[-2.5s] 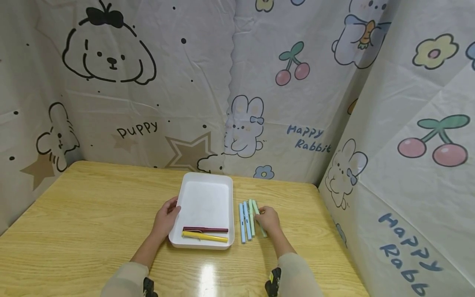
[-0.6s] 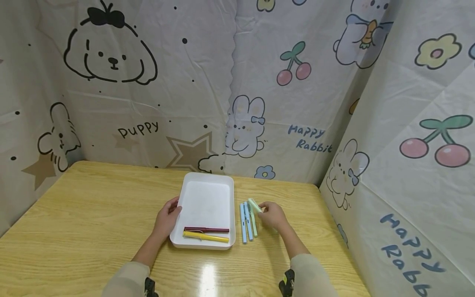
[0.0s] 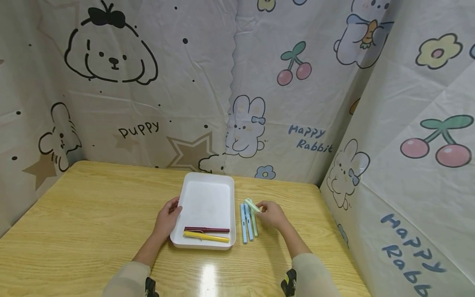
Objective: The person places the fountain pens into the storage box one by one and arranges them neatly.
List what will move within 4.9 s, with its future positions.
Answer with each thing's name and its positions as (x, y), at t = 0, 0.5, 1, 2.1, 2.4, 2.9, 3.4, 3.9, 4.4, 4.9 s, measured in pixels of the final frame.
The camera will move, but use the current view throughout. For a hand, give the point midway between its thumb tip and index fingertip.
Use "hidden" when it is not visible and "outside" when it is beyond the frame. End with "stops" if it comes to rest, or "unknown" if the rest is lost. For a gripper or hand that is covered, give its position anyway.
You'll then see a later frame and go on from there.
light green fountain pen: (261, 211) (259, 210) (256, 210) (246, 209) (244, 209) (240, 211) (235, 211) (230, 212) (225, 213) (221, 215)
right hand: (256, 208) (254, 207) (251, 207) (241, 207) (239, 207) (235, 208) (230, 209) (226, 209) (221, 211) (217, 212)

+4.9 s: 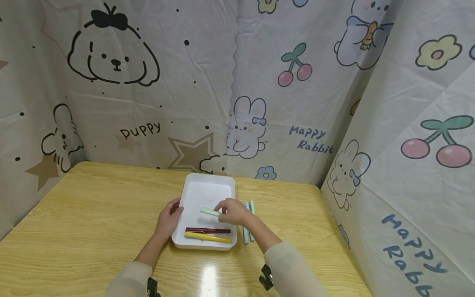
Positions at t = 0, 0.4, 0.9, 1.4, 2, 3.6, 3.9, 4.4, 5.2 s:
light green fountain pen: (222, 215) (219, 215) (216, 216) (214, 217) (210, 220) (208, 223) stops
right hand: (218, 213) (215, 214) (212, 214) (210, 216) (206, 218) (205, 222) stops

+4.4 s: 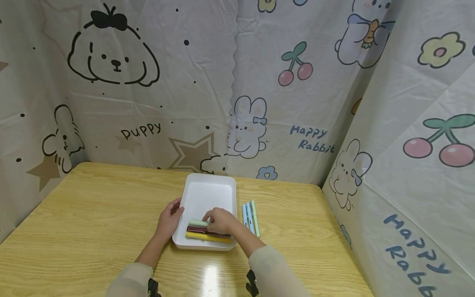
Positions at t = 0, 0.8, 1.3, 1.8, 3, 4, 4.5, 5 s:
right hand: (206, 223) (206, 224) (206, 222) (208, 217) (230, 202) (253, 205) (256, 210) (256, 210)

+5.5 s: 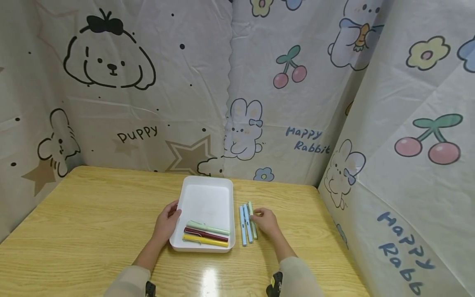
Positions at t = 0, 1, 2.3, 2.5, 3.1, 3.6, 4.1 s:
light green fountain pen: (253, 220) (256, 219) (260, 213) (259, 213) (258, 212) (254, 210) (252, 209)

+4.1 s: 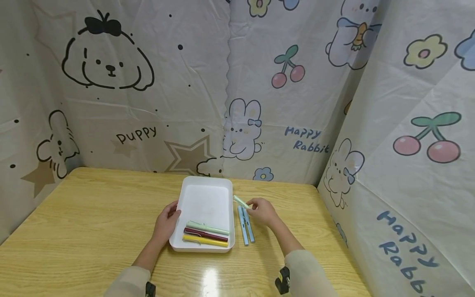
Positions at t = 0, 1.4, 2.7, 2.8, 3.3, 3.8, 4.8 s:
light green fountain pen: (251, 209) (238, 210) (222, 212) (221, 213) (218, 215) (214, 215) (212, 219)
right hand: (246, 206) (233, 207) (219, 211) (217, 212) (214, 213) (210, 213) (208, 216)

